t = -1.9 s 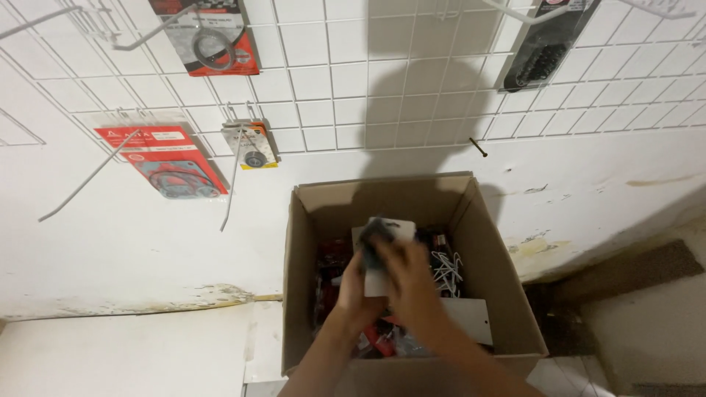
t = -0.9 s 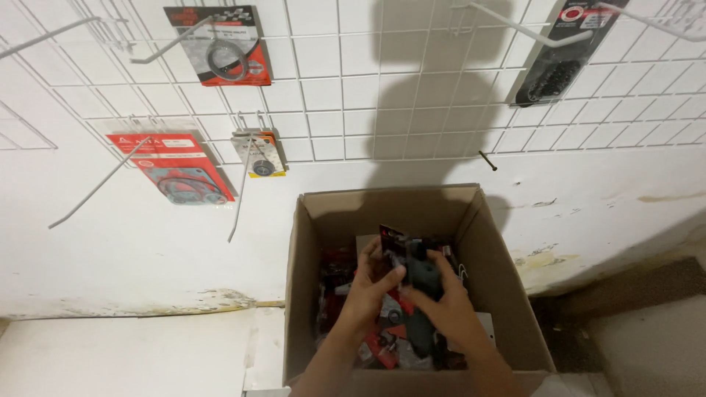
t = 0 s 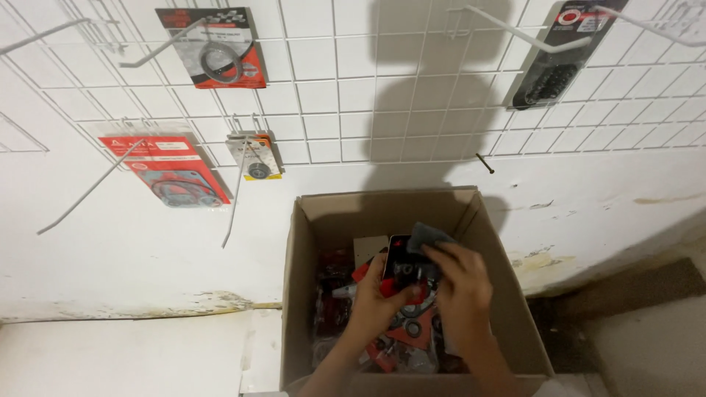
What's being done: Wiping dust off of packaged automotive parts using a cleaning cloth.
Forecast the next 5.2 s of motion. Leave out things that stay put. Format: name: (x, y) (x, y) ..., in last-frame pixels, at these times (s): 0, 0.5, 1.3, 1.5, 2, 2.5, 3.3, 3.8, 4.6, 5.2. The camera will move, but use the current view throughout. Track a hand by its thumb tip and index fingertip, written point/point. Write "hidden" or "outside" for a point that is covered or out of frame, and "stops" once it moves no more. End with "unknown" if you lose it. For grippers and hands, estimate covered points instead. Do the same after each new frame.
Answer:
black and red auto part blister pack with white back: (405, 269) (409, 271) (409, 278) (393, 270) (382, 257) (387, 264) (401, 281) (396, 278) (397, 278) (400, 282)
dark gray cleaning cloth: (431, 243) (403, 269) (432, 245) (418, 260) (400, 301) (393, 308) (417, 262) (421, 254) (394, 258) (414, 249)
left hand: (416, 293)/(405, 259) (401, 298)/(379, 254) (409, 289)/(400, 257) (388, 266)/(388, 248) (362, 253)/(356, 246) (341, 255)/(412, 262) (376, 260)/(411, 264) (363, 255)/(402, 258) (375, 268)/(401, 271) (368, 256)/(402, 260)
right hand: (449, 276)/(429, 248) (407, 294)/(388, 273) (448, 277)/(428, 249) (436, 298)/(418, 268) (419, 330)/(397, 304) (394, 336)/(382, 316) (413, 277)/(397, 266) (437, 279)/(405, 267) (410, 283)/(394, 259) (435, 272)/(414, 252)

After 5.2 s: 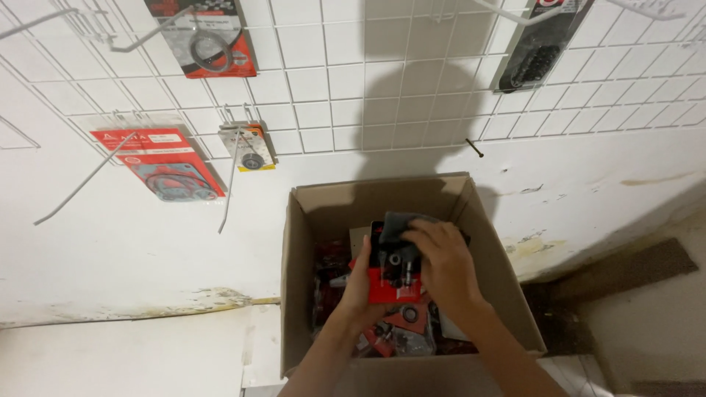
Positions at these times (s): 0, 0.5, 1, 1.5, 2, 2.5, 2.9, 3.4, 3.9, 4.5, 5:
black and red auto part blister pack with white back: (395, 265) (394, 262) (396, 264) (397, 265) (385, 253) (402, 257) (382, 258) (393, 265) (387, 259) (389, 268) (382, 257)
dark gray cleaning cloth: (408, 232) (416, 258) (419, 237) (403, 238) (409, 252) (445, 249) (386, 258) (397, 228) (365, 277) (397, 237) (370, 291)
left hand: (363, 240)/(397, 243) (367, 239)/(401, 236) (372, 240)/(407, 244) (377, 245)/(407, 258) (380, 249)/(388, 247) (392, 252)/(363, 228) (357, 240)/(387, 233) (366, 242)/(396, 240) (364, 243)/(391, 245) (362, 248)/(392, 247) (352, 237)/(392, 232)
right hand: (429, 254)/(409, 234) (417, 284)/(398, 267) (444, 263)/(420, 239) (416, 261)/(401, 237) (429, 287)/(413, 259) (424, 268)/(454, 240) (403, 284)/(392, 253) (414, 261)/(401, 227) (381, 303)/(361, 278) (412, 273)/(399, 238) (387, 319)/(363, 304)

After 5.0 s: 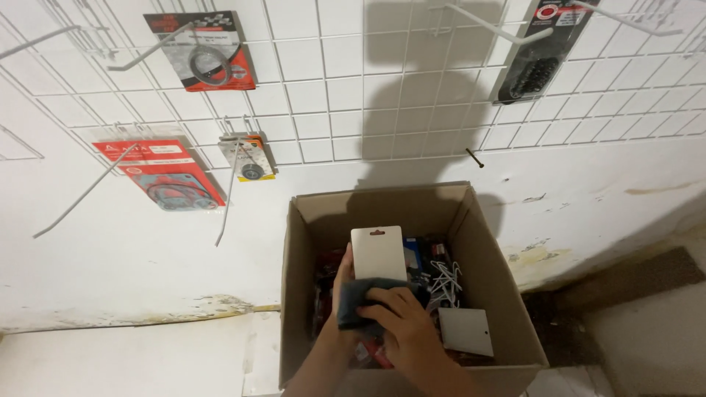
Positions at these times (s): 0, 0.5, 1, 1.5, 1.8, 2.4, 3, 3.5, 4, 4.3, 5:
dark gray cleaning cloth: (367, 301) (391, 272) (363, 283) (363, 288) (386, 243) (372, 297) (384, 239) (383, 238) (369, 265) (400, 233) (372, 277)
left hand: (350, 247)/(389, 241) (353, 248)/(388, 249) (357, 283)/(354, 247) (342, 251)/(369, 249) (357, 253)/(389, 249) (350, 247)/(382, 246) (359, 252)/(388, 247) (364, 253)/(392, 254) (357, 255)/(383, 256) (357, 250)/(391, 248) (351, 252)/(383, 261)
right hand: (385, 330)/(360, 315) (411, 305)/(391, 278) (385, 304)/(356, 284) (385, 319)/(356, 293) (403, 277)/(388, 239) (396, 333)/(366, 303) (406, 270)/(382, 237) (404, 269)/(382, 235) (390, 293)/(369, 262) (414, 268)/(397, 234) (381, 307)/(369, 273)

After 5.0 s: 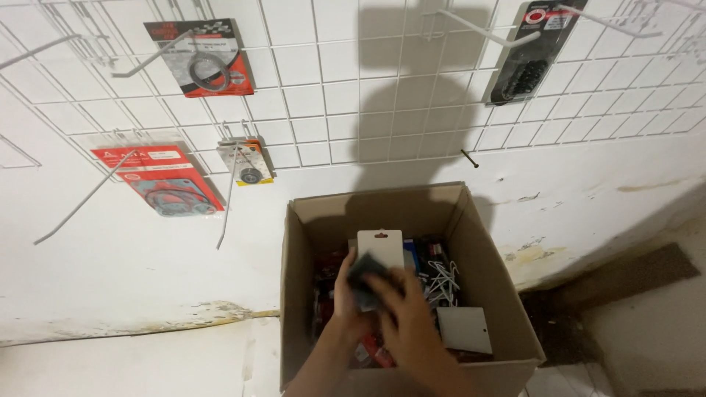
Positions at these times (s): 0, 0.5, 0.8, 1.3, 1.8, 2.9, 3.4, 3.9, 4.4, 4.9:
black and red auto part blister pack with white back: (382, 268) (392, 263) (393, 260) (398, 264) (402, 269) (407, 270) (385, 254) (382, 257) (375, 262) (382, 263)
dark gray cleaning cloth: (370, 279) (425, 279) (441, 274) (421, 242) (403, 253) (415, 259) (413, 268) (415, 276) (410, 289) (388, 310)
left hand: (349, 255)/(380, 264) (388, 264)/(385, 244) (389, 266)/(386, 253) (396, 276)/(393, 249) (391, 290)/(388, 253) (395, 293)/(396, 252) (379, 266)/(372, 237) (360, 258)/(373, 239) (339, 255)/(398, 245) (353, 257)/(403, 252)
right hand: (379, 309)/(366, 275) (410, 282)/(429, 257) (443, 273)/(451, 246) (443, 262)/(420, 242) (418, 270)/(395, 254) (428, 281)/(405, 260) (433, 301)/(413, 275) (429, 310)/(413, 282) (427, 319)/(403, 294) (403, 342)/(384, 320)

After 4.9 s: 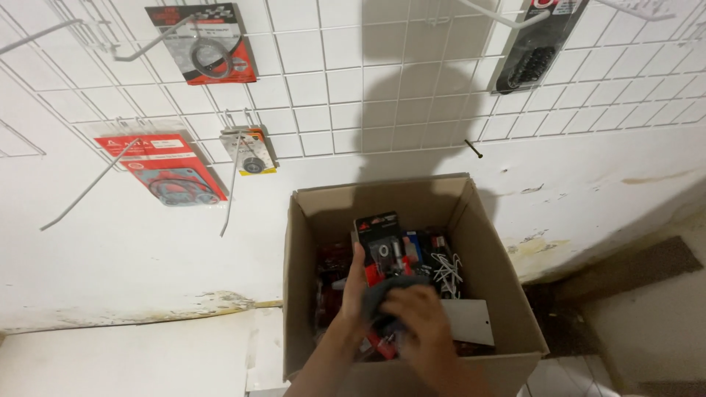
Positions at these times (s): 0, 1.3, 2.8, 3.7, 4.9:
black and red auto part blister pack with white back: (383, 251) (397, 273) (389, 262) (393, 266) (371, 255)
dark gray cleaning cloth: (388, 298) (413, 225) (400, 250) (397, 235) (407, 276)
left hand: (354, 245)/(404, 240) (382, 254)/(410, 255) (363, 243)/(397, 233) (362, 248)/(400, 252) (335, 244)/(376, 223)
right hand: (404, 329)/(385, 307) (405, 251)/(397, 256) (412, 275)/(383, 256) (410, 255)/(391, 231) (426, 301)/(404, 277)

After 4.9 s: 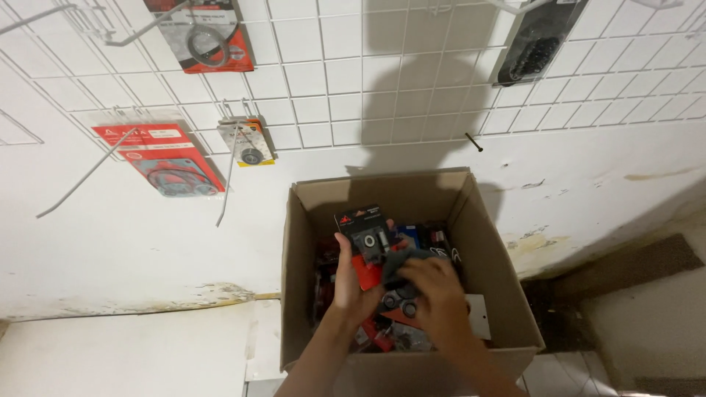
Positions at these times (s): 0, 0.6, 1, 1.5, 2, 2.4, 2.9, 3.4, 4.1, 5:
black and red auto part blister pack with white back: (368, 247) (380, 253) (384, 260) (389, 266) (386, 258) (384, 257) (388, 253) (382, 249) (381, 254) (384, 257)
dark gray cleaning cloth: (405, 268) (396, 262) (395, 256) (405, 224) (380, 263) (408, 244) (425, 264) (383, 251) (368, 285) (364, 291)
left hand: (332, 235)/(375, 215) (340, 241)/(397, 236) (354, 241)/(392, 243) (359, 238)/(397, 245) (349, 237)/(399, 250) (359, 239)/(396, 244) (362, 243)/(356, 227) (351, 240)/(378, 231) (352, 239)/(385, 231) (359, 237)/(397, 236)
right hand: (423, 294)/(401, 270) (415, 289)/(387, 264) (414, 275)/(390, 258) (412, 248)/(392, 241) (394, 284)/(370, 281) (423, 268)/(399, 260) (412, 279)/(434, 242) (393, 281)/(385, 248) (387, 315)/(364, 291) (382, 315)/(360, 297)

